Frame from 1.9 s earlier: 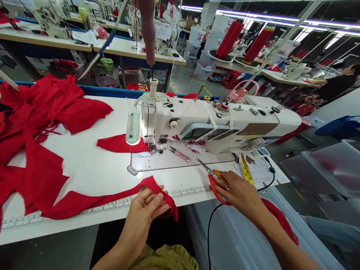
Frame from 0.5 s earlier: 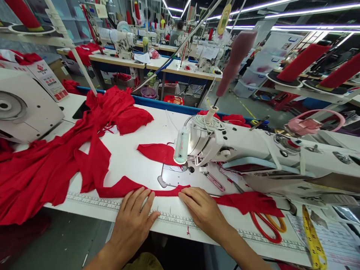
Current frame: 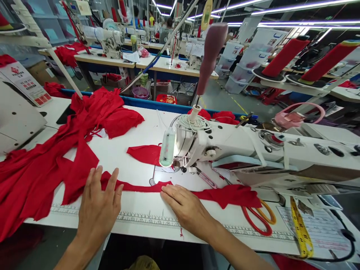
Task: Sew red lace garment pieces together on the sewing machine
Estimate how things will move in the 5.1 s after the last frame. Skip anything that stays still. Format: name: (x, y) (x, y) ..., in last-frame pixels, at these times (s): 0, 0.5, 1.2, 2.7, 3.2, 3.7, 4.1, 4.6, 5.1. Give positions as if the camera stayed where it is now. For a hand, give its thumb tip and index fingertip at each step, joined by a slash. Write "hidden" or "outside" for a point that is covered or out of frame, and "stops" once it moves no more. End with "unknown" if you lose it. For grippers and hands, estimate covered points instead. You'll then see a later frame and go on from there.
left hand: (119, 185)/(119, 168) (162, 195)/(167, 186) (160, 187)/(166, 182) (158, 184)/(156, 181) (156, 190)/(160, 179) (153, 191)/(160, 179) (152, 187)/(160, 180) (150, 178)/(151, 180) (152, 181)/(151, 185)
right hand: (175, 200)/(160, 194) (176, 191)/(171, 188) (178, 185)/(174, 184) (180, 187)/(173, 177) unknown

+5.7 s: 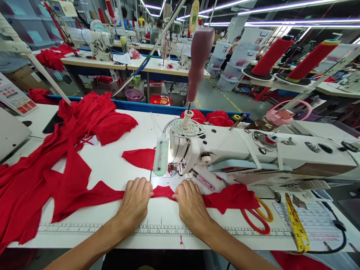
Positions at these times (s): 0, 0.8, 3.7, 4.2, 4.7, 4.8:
long red fabric strip: (163, 192) (168, 179) (170, 183) (170, 182) stops
left hand: (147, 188)/(150, 196) (147, 180)/(159, 181) unknown
right hand: (178, 190)/(178, 198) (181, 181)/(171, 178) (185, 188)/(172, 177) (184, 189)/(170, 175) (184, 187)/(170, 174) (182, 187)/(169, 174)

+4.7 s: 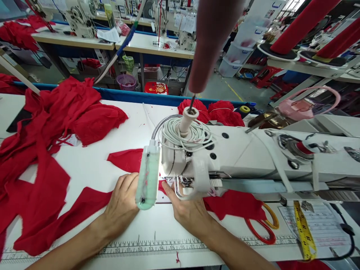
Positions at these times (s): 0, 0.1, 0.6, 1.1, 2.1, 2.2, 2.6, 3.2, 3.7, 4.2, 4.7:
left hand: (139, 190)/(153, 187) (145, 195)/(160, 188) (149, 198)/(162, 190) (146, 198)/(161, 194) (146, 198)/(161, 192) (145, 198)/(160, 192) (146, 198)/(161, 192) (149, 197)/(161, 196) (149, 197)/(160, 199) (151, 198)/(160, 200) (150, 196)/(161, 197)
right hand: (181, 195)/(164, 180) (178, 195)/(164, 180) (179, 194)/(164, 183) (176, 191)/(167, 186) (175, 191)/(163, 181) (176, 191)/(163, 181) (174, 191)/(163, 180) (172, 187)/(172, 181) (171, 189)/(163, 182) stops

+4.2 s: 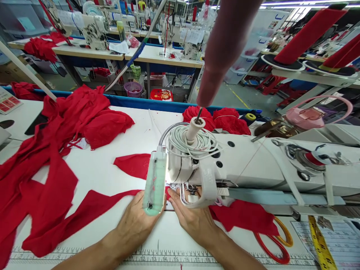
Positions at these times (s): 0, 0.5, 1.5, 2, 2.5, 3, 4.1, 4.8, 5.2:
long red fabric strip: (168, 194) (167, 193) (166, 195) (162, 194) (166, 195) (167, 197) (161, 191) (162, 193) (165, 195)
small pointed red fabric piece: (134, 165) (134, 165) (134, 165) (131, 171) (128, 177) (125, 184) (124, 183) hidden hidden
left hand: (155, 204)/(164, 207) (155, 202)/(165, 203) (151, 207)/(170, 198) unknown
right hand: (174, 197)/(167, 189) (175, 196)/(168, 188) (174, 198)/(168, 189) (174, 198)/(169, 194) (175, 198)/(169, 194) (175, 197)/(173, 201) (179, 198)/(176, 206) (182, 200)/(175, 207) (172, 198)/(173, 197)

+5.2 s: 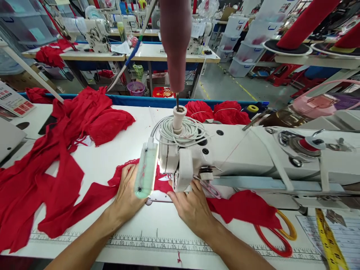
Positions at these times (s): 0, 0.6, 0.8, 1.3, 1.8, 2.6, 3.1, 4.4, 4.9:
right hand: (170, 190)/(172, 189) (171, 190)/(170, 189) (171, 189)/(170, 191) (171, 189)/(166, 187) (175, 188)/(163, 182) (179, 188)/(164, 179) (180, 190)/(165, 179) (182, 192)/(166, 180) (178, 192)/(165, 180)

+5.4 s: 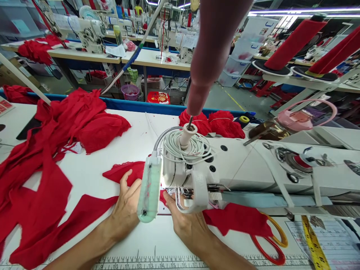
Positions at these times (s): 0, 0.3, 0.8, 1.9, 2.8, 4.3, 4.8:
small pointed red fabric piece: (126, 170) (126, 171) (126, 173) (125, 174) (125, 174) hidden (122, 185)
left hand: (141, 197)/(144, 210) (140, 196)/(143, 210) (133, 201)/(150, 200) (145, 209)/(163, 197) (146, 208)/(164, 197) unknown
right hand: (178, 204)/(164, 191) (176, 203)/(163, 192) (176, 203)/(163, 192) (175, 203)/(164, 192) (171, 202)/(164, 191) (173, 202)/(166, 196) (172, 202)/(167, 201)

